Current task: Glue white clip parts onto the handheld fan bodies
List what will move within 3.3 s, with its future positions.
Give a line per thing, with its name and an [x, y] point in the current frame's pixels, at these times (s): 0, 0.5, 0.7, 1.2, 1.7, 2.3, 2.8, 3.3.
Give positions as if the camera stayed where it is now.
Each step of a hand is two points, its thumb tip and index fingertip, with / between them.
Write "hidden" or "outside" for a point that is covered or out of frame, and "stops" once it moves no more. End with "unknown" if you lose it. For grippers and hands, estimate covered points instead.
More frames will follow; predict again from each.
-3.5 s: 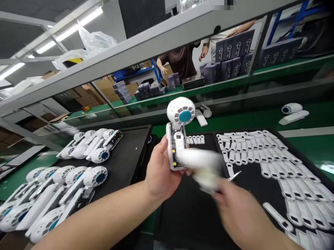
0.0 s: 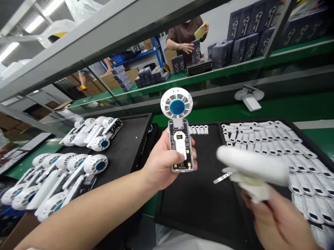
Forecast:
mallet with padded white head: [234, 167] [258, 165] [241, 163] [226, 173] outside [231, 166] [205, 179] [226, 168]
white handheld fan: [178, 129] [182, 135] [186, 134] [192, 134] [186, 132] [185, 136] [182, 134] [194, 132]
left hand: [188, 158]/[186, 138] [191, 163]/[187, 142] [191, 155]/[189, 137] [203, 172]/[195, 130] [186, 141]/[189, 125] [179, 132]/[187, 130] [171, 127]/[187, 133] [182, 127]/[196, 137]

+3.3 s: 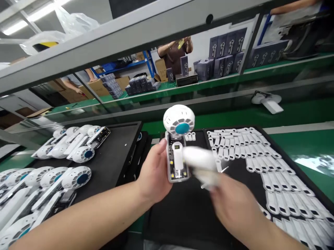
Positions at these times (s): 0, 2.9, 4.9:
mallet with padded white head: [207, 175] [210, 209] [195, 166]
white handheld fan: [178, 142] [200, 116] [200, 116]
white handheld fan: [91, 147] hidden [176, 136]
white plastic clip part: hidden [213, 174] [175, 150]
right hand: [213, 190]/[212, 197] [217, 174]/[216, 163] [209, 187]/[209, 195]

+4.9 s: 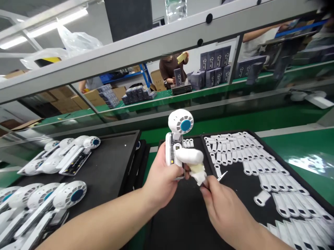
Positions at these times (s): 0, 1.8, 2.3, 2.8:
mallet with padded white head: [197, 170] [190, 215] stops
white handheld fan: [177, 141] [210, 119] stops
white handheld fan: [55, 206] [53, 213] [68, 206] [95, 176]
left hand: [185, 171]/[181, 148] [76, 205]/[61, 196] [75, 207]/[55, 206] [113, 193]/[102, 184]

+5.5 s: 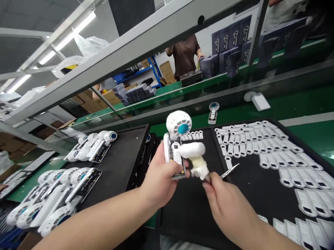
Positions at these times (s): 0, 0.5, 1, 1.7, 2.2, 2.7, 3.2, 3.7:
mallet with padded white head: [198, 164] [201, 162] [204, 160] [252, 180] [206, 175] [207, 191] [214, 173] [199, 168]
white handheld fan: [176, 142] [181, 143] [186, 143] [176, 148] [174, 142] [173, 145] [183, 151] [178, 153]
white plastic clip part: [177, 153] [181, 152] [186, 152] [182, 159] [177, 156] [175, 159] [183, 163] hidden

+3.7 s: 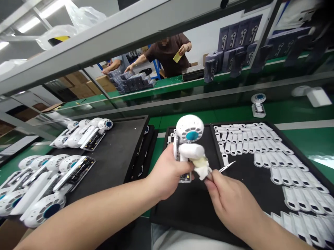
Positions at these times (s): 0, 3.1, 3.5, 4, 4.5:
mallet with padded white head: [200, 164] [188, 193] [188, 193] [188, 193] hidden
white handheld fan: [186, 147] hidden [166, 120] [166, 120] hidden
white handheld fan: [62, 191] [160, 141] [223, 160] [175, 145] [147, 132]
white plastic clip part: hidden hidden [214, 179] [176, 153] [149, 147]
left hand: [200, 169]/[192, 155] [162, 167]/[157, 138] [211, 193]/[209, 145] [176, 171]/[182, 137] [150, 177]/[156, 130]

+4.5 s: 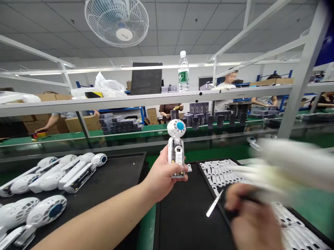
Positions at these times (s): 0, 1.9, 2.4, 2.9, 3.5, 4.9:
mallet with padded white head: [277, 179] [195, 219] [195, 219] [195, 219] [195, 219] [192, 171]
white handheld fan: [176, 147] [197, 144] stops
white handheld fan: [86, 172] hidden hidden [113, 158] [184, 169] [173, 156]
white plastic clip part: hidden [247, 190] [241, 202] [239, 195] [197, 172] [177, 155]
right hand: [235, 193]/[221, 197] [245, 196]/[249, 195] [244, 206]/[245, 205] [243, 196]/[240, 194] [199, 170]/[200, 169] [198, 182]/[199, 191]

